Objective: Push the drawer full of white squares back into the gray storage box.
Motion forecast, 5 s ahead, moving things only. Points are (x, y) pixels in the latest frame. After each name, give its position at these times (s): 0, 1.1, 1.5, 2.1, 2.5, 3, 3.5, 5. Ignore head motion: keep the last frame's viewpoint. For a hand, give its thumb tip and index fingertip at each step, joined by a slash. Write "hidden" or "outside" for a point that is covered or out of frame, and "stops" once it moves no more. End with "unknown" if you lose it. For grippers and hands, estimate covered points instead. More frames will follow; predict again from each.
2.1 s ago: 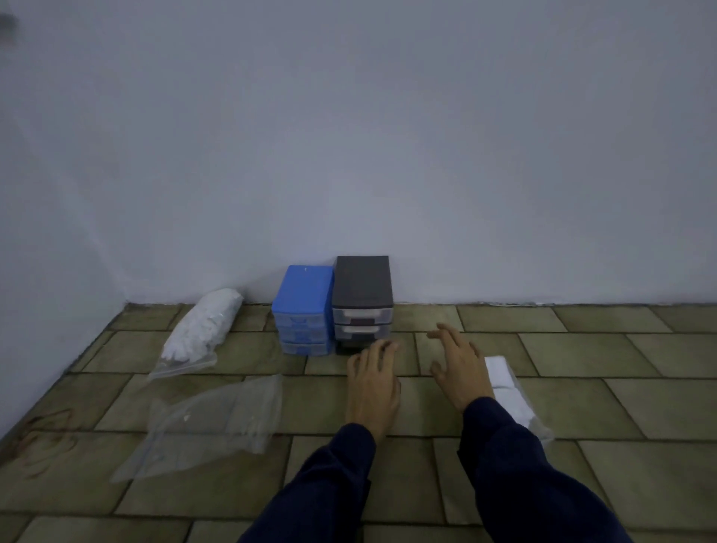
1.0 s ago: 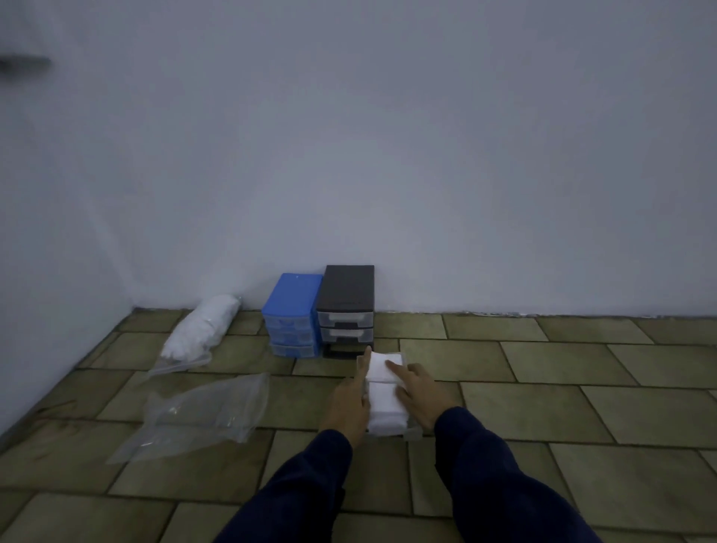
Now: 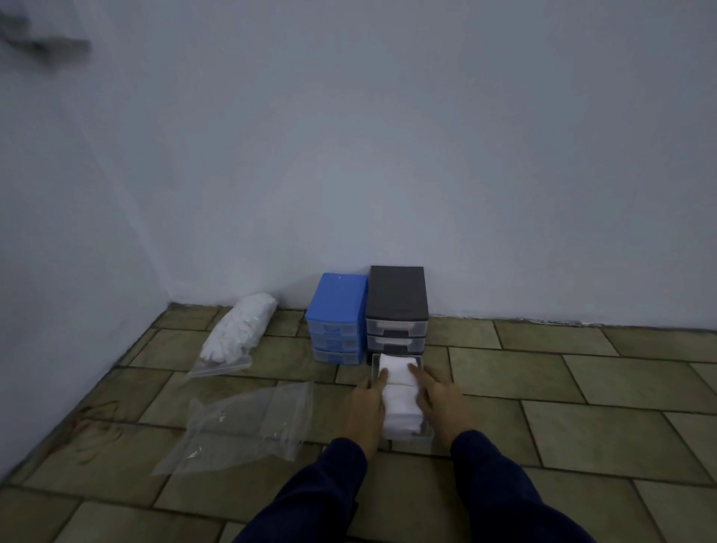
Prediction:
clear drawer full of white squares: (400, 395) (397, 391) (396, 389) (397, 388) (394, 388) (396, 387) (396, 387) (396, 367)
left hand: (380, 385)/(381, 367) (387, 386)/(384, 364) (375, 383)/(378, 357) (380, 386)/(383, 345) (378, 386)/(380, 346) (378, 386)/(382, 346) (390, 405)/(388, 366) (354, 407)/(372, 385)
right hand: (416, 389)/(415, 356) (414, 384)/(407, 359) (410, 373)/(403, 357) (405, 385)/(403, 349) (410, 386)/(402, 343) (410, 386)/(403, 344) (398, 415)/(398, 384) (420, 400)/(415, 384)

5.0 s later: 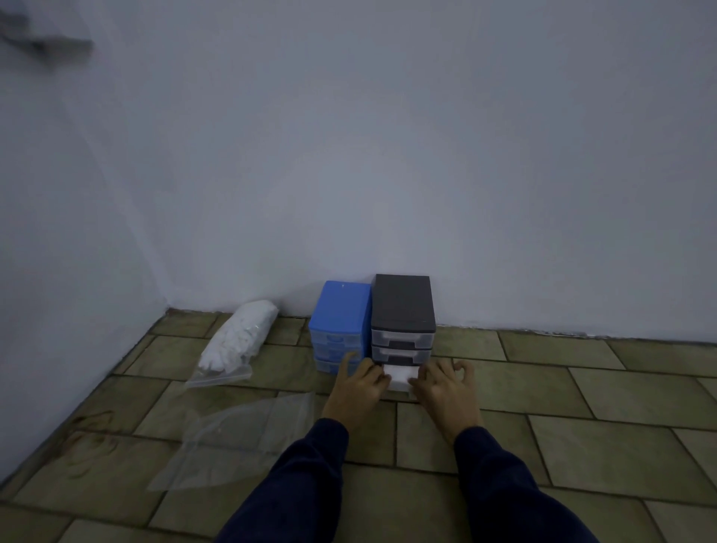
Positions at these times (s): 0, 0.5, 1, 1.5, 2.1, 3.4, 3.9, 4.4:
empty clear plastic bag: (237, 440) (237, 440) (237, 440) (237, 440) (246, 442) (203, 363) (208, 367) (166, 353)
left hand: (357, 419)/(376, 397) (380, 381)/(367, 308) (369, 371)/(369, 308) (347, 383)/(352, 342) (198, 417)/(187, 419) (130, 394)/(150, 360) (145, 409)/(151, 350) (158, 375)/(128, 348)
right hand: (425, 413)/(420, 397) (410, 371)/(428, 346) (414, 364)/(430, 351) (389, 401)/(393, 409) (272, 431)/(314, 386) (253, 343)/(260, 320) (266, 341)/(269, 325) (196, 370)/(202, 353)

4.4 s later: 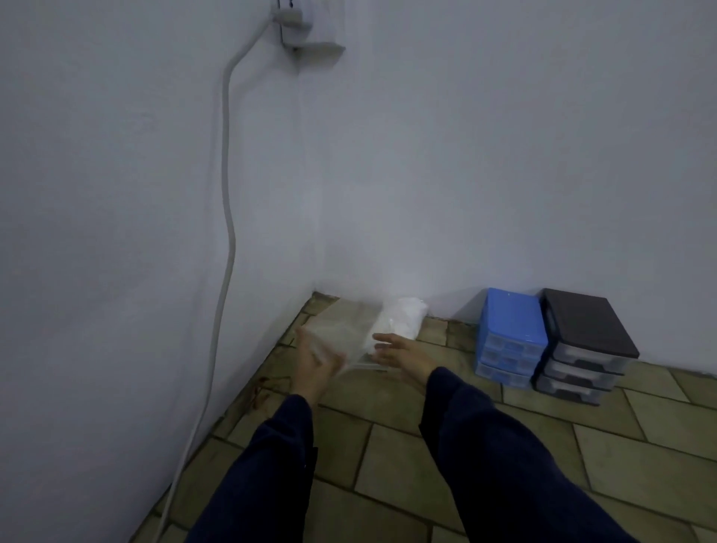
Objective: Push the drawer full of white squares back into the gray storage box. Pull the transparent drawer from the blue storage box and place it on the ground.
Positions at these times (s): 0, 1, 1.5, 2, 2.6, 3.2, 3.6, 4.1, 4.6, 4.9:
empty clear plastic bag: (343, 333) (316, 331) stops
plastic bag of white squares: (398, 325) (401, 326) (405, 331) (399, 332) (383, 337) stops
transparent drawer with blue handle: (513, 348) (513, 348) (513, 348) (513, 348) (513, 348) (513, 348) (508, 343) (507, 368) (526, 406) (576, 438)
left hand: (349, 352)/(316, 322) (339, 334)/(331, 315) (404, 329)/(390, 320) (386, 335)/(379, 321) (425, 332)/(429, 315) (485, 352)/(499, 339) (478, 347)/(480, 346) (481, 369)/(481, 339) (506, 376)/(513, 367) (552, 410)/(556, 398)
right hand: (379, 353)/(375, 338) (411, 329)/(399, 317) (415, 329)/(429, 322) (408, 346)/(412, 337) (477, 362)/(471, 361) (529, 366)/(532, 349) (537, 348)/(529, 362) (518, 378)/(532, 370) (538, 407)/(532, 364) (578, 416)/(568, 401)

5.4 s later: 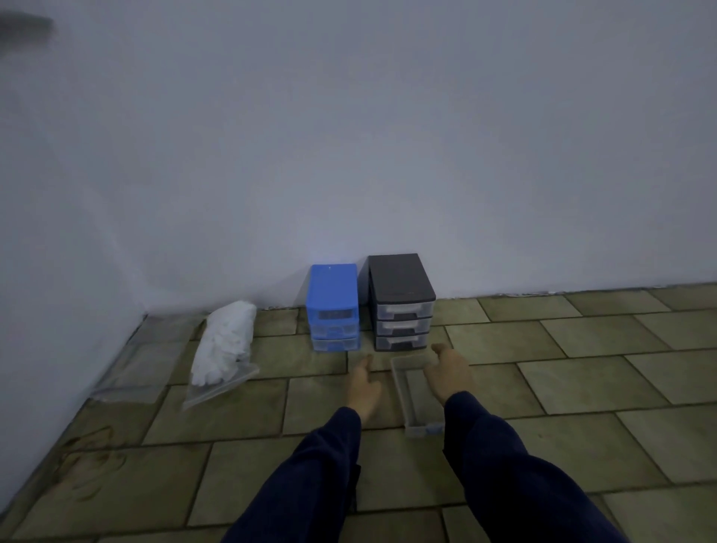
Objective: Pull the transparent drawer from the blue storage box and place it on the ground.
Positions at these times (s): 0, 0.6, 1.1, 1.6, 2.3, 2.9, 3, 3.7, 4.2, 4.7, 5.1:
blue storage box: (333, 306) (333, 306) (332, 305) (330, 305) (330, 305) (330, 305) (330, 305) (316, 305) (313, 306) (313, 306) (324, 306)
transparent drawer with blue handle: (420, 395) (437, 379) stops
transparent drawer with blue handle: (334, 331) (334, 331) (329, 329) (332, 361) (369, 394) (361, 396) stops
transparent drawer with blue handle: (335, 345) (335, 345) (335, 345) (335, 345) (335, 345) (335, 345) (335, 345) (317, 358) (316, 379) (313, 395) (313, 395)
left hand: (375, 380)/(370, 356) (326, 342)/(317, 312) (333, 327)/(333, 316) (319, 351)/(309, 315) (351, 383)/(352, 364) (309, 367)/(304, 343) (310, 361)/(306, 338) (305, 352)/(298, 327) (299, 359)/(303, 348) (287, 360)/(289, 346) (313, 327)/(312, 306)
right hand: (429, 361)/(429, 352) (351, 341)/(357, 322) (347, 340)/(349, 328) (345, 363)/(348, 328) (383, 378)/(390, 363) (359, 351)/(367, 333) (354, 347)/(363, 329) (333, 349)/(338, 333) (331, 372)/(335, 367) (341, 340)/(347, 334) (334, 330)/(338, 295)

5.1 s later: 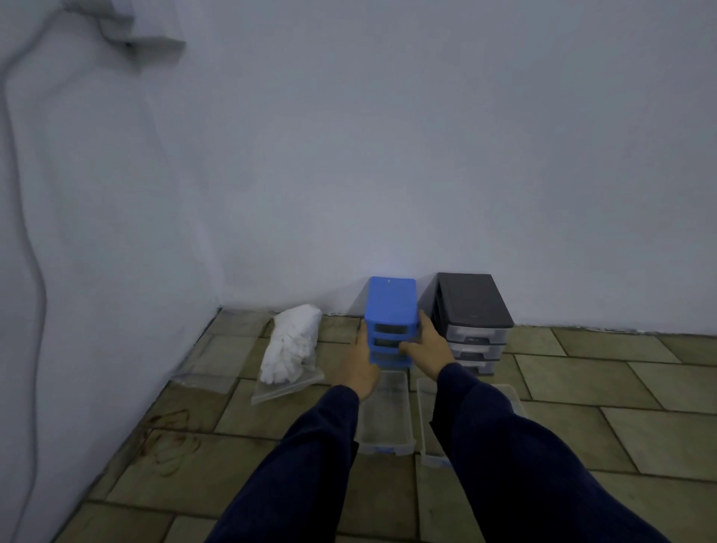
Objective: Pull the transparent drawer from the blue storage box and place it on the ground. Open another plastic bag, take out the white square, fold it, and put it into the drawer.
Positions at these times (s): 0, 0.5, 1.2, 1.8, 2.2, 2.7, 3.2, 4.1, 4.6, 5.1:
plastic bag of white squares: (290, 346) (290, 346) (292, 343) (287, 343) (297, 349) (299, 358) (295, 403) (305, 438) (315, 431) (316, 434)
left hand: (382, 341)/(382, 319) (368, 355)/(365, 321) (274, 371)/(273, 349) (279, 374)/(268, 353) (292, 344)/(273, 338) (276, 322)/(273, 332) (277, 387)/(282, 392) (322, 452)/(327, 447) (308, 420)/(316, 419) (311, 424)/(323, 438)
right hand: (403, 346)/(407, 311) (410, 347)/(422, 317) (328, 371)/(326, 375) (298, 359)/(310, 346) (304, 330)/(317, 308) (293, 314)/(311, 286) (285, 381)/(283, 380) (315, 438)/(318, 441) (309, 409)/(316, 440) (313, 415)/(311, 451)

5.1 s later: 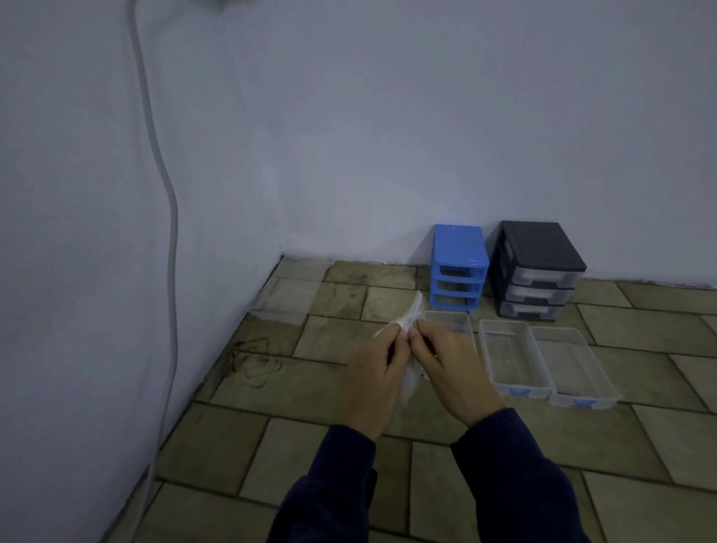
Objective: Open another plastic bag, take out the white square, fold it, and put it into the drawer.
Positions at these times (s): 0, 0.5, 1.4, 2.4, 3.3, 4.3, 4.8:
plastic bag of white squares: (406, 347) (406, 350) (408, 348) (363, 343) (355, 350) (348, 341) (348, 341)
bunch of white squares: hidden hidden (403, 353) (393, 342) (443, 331) (455, 303) (449, 314)
left hand: (410, 331)/(411, 351) (406, 333)/(407, 360) (426, 389)/(392, 304) (370, 342)/(375, 330) (362, 347)/(359, 310) (426, 275)/(448, 298) (431, 314)/(431, 310)
right hand: (404, 329)/(408, 355) (404, 334)/(413, 360) (445, 319)/(430, 336) (395, 360)/(393, 318) (445, 326)/(445, 314) (462, 296)/(452, 286) (461, 306)/(455, 294)

